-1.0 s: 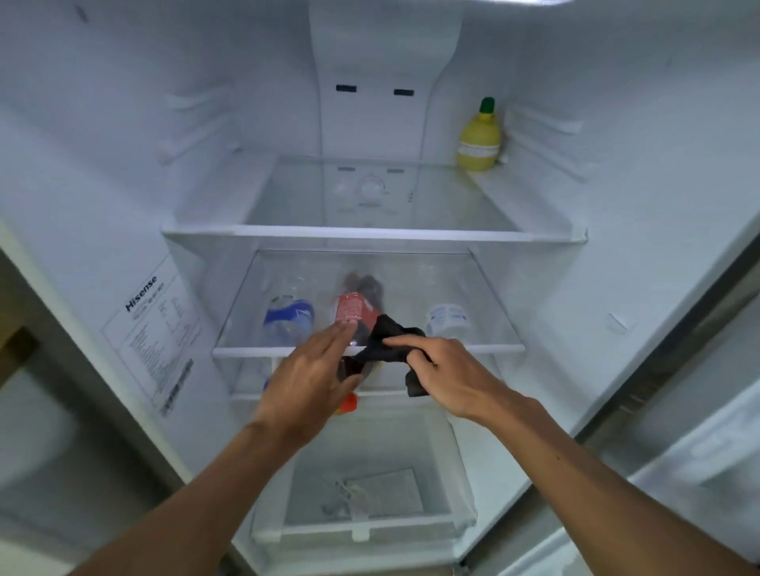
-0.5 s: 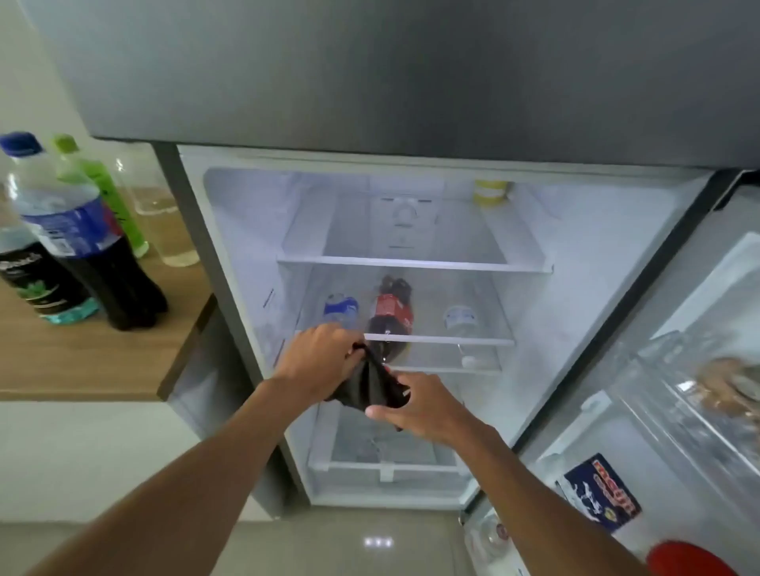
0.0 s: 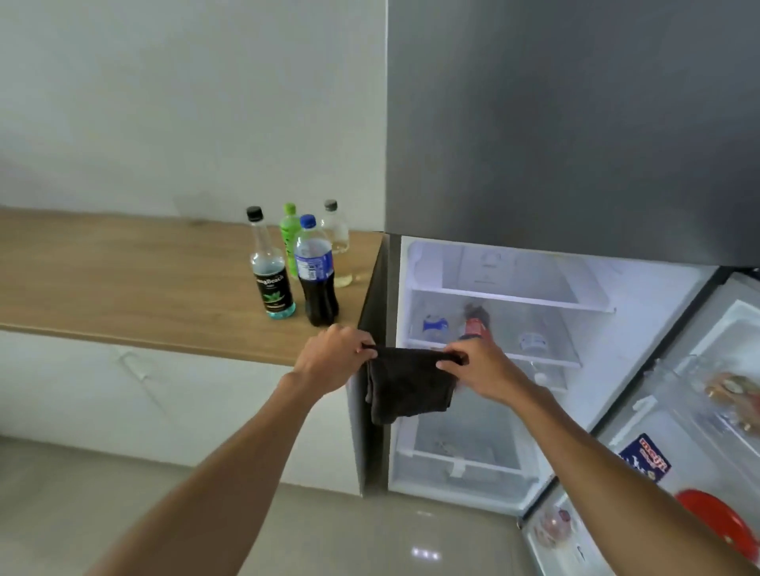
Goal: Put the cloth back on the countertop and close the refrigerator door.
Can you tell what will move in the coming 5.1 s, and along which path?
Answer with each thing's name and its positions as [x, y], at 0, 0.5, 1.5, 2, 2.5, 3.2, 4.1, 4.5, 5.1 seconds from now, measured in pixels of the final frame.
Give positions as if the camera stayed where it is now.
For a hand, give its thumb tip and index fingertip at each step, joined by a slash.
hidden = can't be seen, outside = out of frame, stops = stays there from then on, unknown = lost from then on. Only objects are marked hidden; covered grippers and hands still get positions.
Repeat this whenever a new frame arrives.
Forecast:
dark gray cloth: [410, 382] [245, 356] [179, 321] [195, 316] stops
gray refrigerator door with white racks: [677, 445] [677, 445] [677, 445] [677, 445] [677, 445] [677, 445] [677, 445] outside outside
left hand: [374, 349]/[374, 350] [193, 333]/[202, 334] [148, 295]/[149, 299] [173, 290]/[178, 292] [158, 279]/[165, 277] [309, 314]/[326, 312] outside outside outside
right hand: [438, 367]/[439, 360] [283, 332]/[279, 329] [207, 299]/[212, 301] [220, 295]/[226, 294] [194, 293]/[210, 284] [362, 369]/[380, 349] outside outside outside

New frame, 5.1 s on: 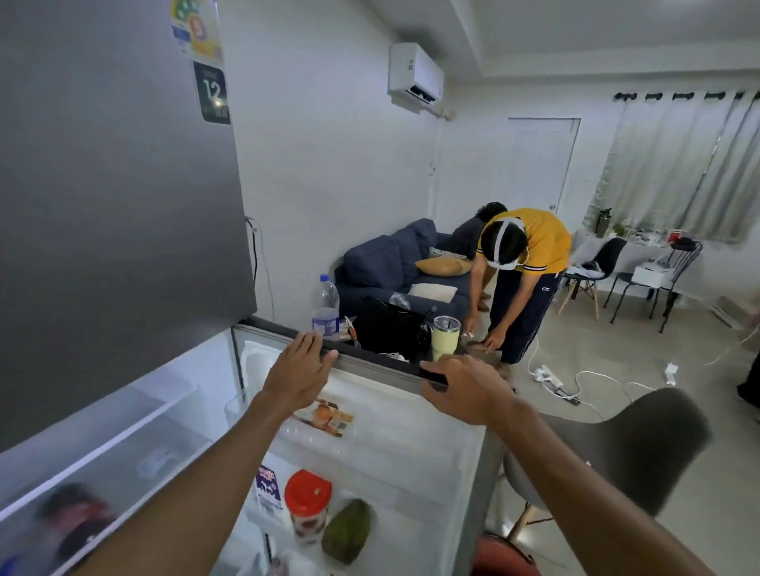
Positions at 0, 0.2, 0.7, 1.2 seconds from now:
gray refrigerator door with white racks: [362, 493] [349, 515] [284, 563] outside
left hand: [334, 349]/[320, 337] [339, 375]/[323, 354] [284, 476]/[279, 446] outside/[69, 530]
right hand: [424, 381]/[421, 360] [423, 402]/[403, 391] [363, 440]/[307, 433] [254, 451]/[200, 434]

